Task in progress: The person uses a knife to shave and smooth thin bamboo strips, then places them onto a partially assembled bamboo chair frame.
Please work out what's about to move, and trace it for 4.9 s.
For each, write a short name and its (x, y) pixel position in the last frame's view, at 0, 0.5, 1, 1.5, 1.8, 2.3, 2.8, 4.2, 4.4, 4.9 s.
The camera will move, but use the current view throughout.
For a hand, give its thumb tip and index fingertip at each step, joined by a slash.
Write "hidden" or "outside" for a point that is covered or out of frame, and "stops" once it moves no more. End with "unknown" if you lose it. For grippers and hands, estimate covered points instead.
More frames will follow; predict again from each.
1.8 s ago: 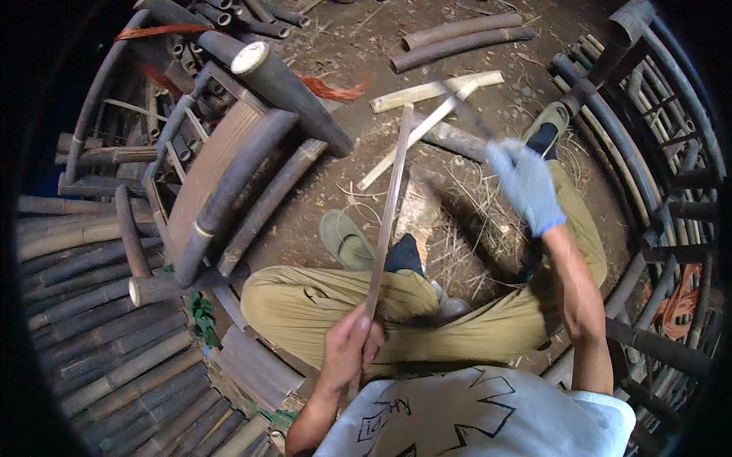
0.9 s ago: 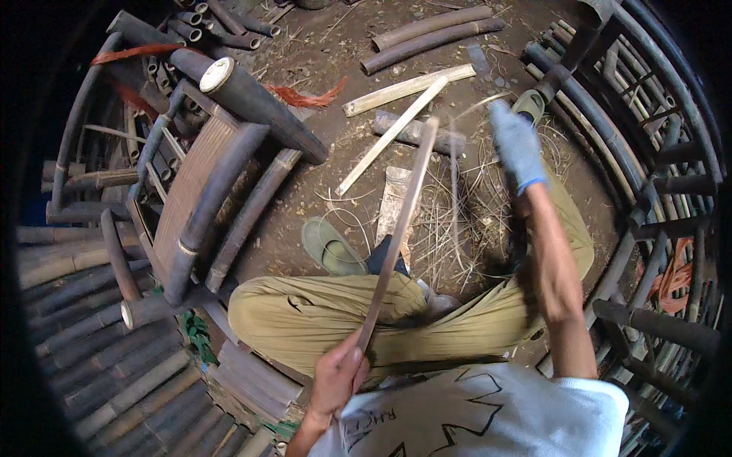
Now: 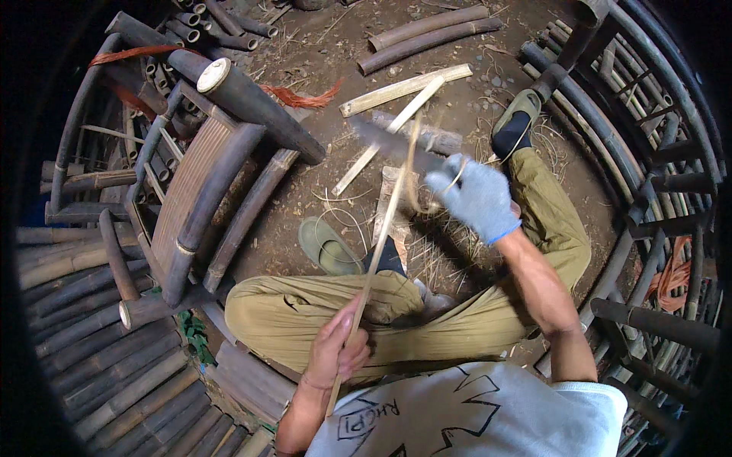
large knife with wooden handle: (409, 154) (346, 245) (478, 79) (441, 182) (452, 188) (436, 200) (436, 200) (436, 200) (444, 212) (434, 210)
thin bamboo strip: (376, 260) (356, 215) (378, 251) (154, 225) (161, 202) (174, 163) (180, 156) hidden hidden hidden
left hand: (345, 313)/(364, 294) (349, 266)/(363, 251) (348, 342)/(363, 328) (145, 239)/(147, 246) (156, 212)/(156, 215) (170, 163)/(160, 163) (155, 178)/(148, 188) (262, 148)/(255, 140) (339, 193)/(331, 179) (334, 180)/(327, 188)
right hand: (428, 180)/(447, 170) (379, 264)/(407, 244) (484, 106)/(495, 116) (452, 191)/(464, 205) (463, 201)/(472, 213) (438, 171)/(443, 141) (211, 64)/(206, 48) (206, 78)/(222, 38) (393, 144)/(398, 122) (449, 222)/(453, 209)

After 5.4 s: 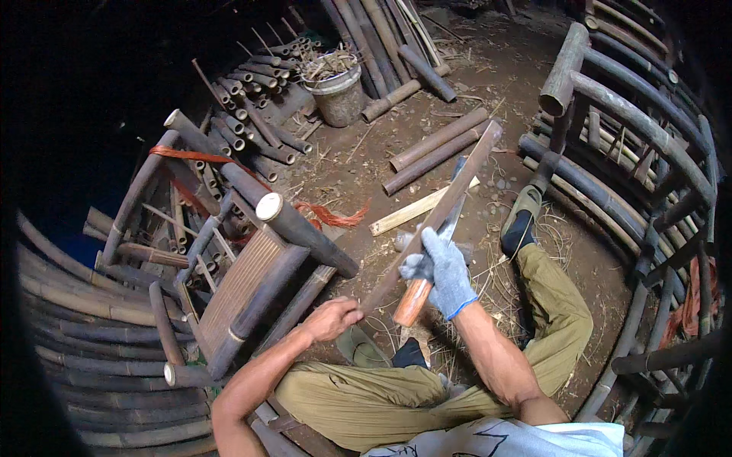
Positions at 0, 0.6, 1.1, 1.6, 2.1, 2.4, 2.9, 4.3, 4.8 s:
large knife with wooden handle: (444, 234) (449, 276) (396, 285) (389, 291) (410, 291) (402, 280) (409, 237) (415, 271) (461, 212)
flat bamboo slat: (432, 223) (363, 272) (373, 281) (365, 283) (375, 279) (380, 277) (353, 274) (400, 321) (381, 346)
narrow bamboo offcut: hidden hidden hidden hidden hidden hidden (410, 260) (424, 253) (424, 253)
left hand: (358, 318)/(357, 310) (340, 250)/(334, 238) (359, 282)/(344, 265) (355, 286)/(348, 267) (337, 223)/(338, 177) (410, 228)/(385, 199) (360, 215)/(325, 180) (393, 378)/(395, 364) (370, 414)/(377, 400)
right hand: (428, 232)/(420, 235) (433, 302)/(433, 279) (414, 344)/(413, 313) (402, 347)/(404, 316) (405, 332)/(405, 309) (405, 320)/(409, 299) (431, 262)/(443, 255) (424, 297)/(441, 290) (470, 242)/(483, 250)

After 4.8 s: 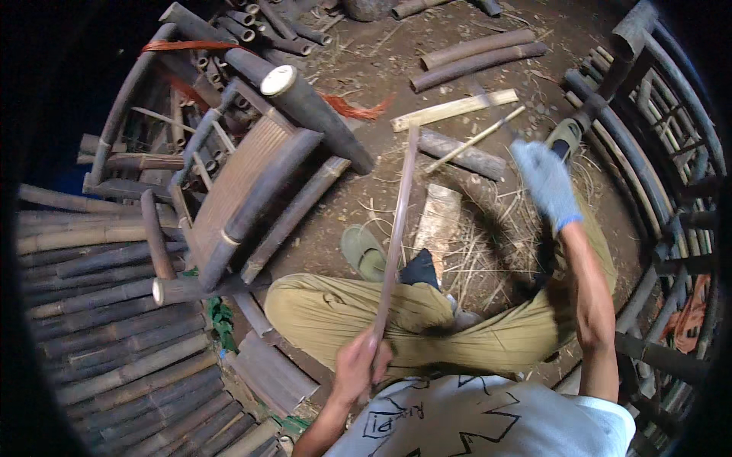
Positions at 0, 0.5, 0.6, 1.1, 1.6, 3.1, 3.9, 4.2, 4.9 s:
large knife with wooden handle: (499, 120) (418, 193) (436, 163) (417, 171) (422, 168) (469, 132) (449, 187) (488, 142) (447, 171)
flat bamboo slat: (393, 257) (412, 225) (417, 233) (387, 222) (408, 231) (410, 263) (393, 300) (434, 255) (414, 252)
left hand: (374, 340)/(384, 323) (401, 276)/(410, 264) (402, 302)/(404, 277) (368, 279)/(392, 264) (381, 284)/(397, 259) (383, 331)/(393, 307) (408, 239)/(416, 221) (407, 293)/(424, 287) (394, 312)/(399, 295)
right hand: (513, 151)/(522, 165) (435, 226)/(455, 220) (448, 196)/(466, 194) (450, 206)/(468, 198) (439, 203)/(462, 191) (482, 159)/(497, 161) (429, 198)/(424, 214) (469, 164)/(468, 172) (459, 198)/(480, 196)

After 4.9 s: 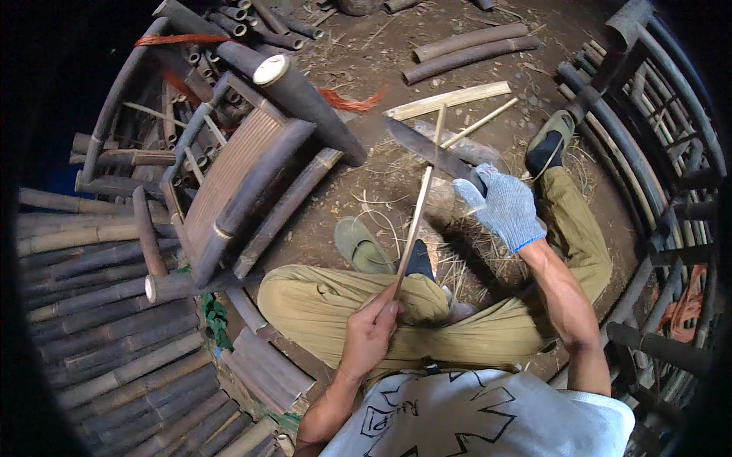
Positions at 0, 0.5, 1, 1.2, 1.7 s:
large knife with wooden handle: (444, 159) (402, 219) (447, 145) (506, 105) (418, 187)
flat bamboo slat: (411, 240) (395, 205) (410, 240) (403, 252) (408, 239)
left hand: (391, 301)/(396, 284) (385, 262)/(393, 244) (388, 304)/(393, 280) (368, 329)/(383, 308) (383, 285)/(402, 262)
right hand: (457, 185)/(477, 185) (435, 239)/(454, 225) (464, 177)/(478, 176) (508, 138)/(516, 150) (437, 213)/(461, 203)

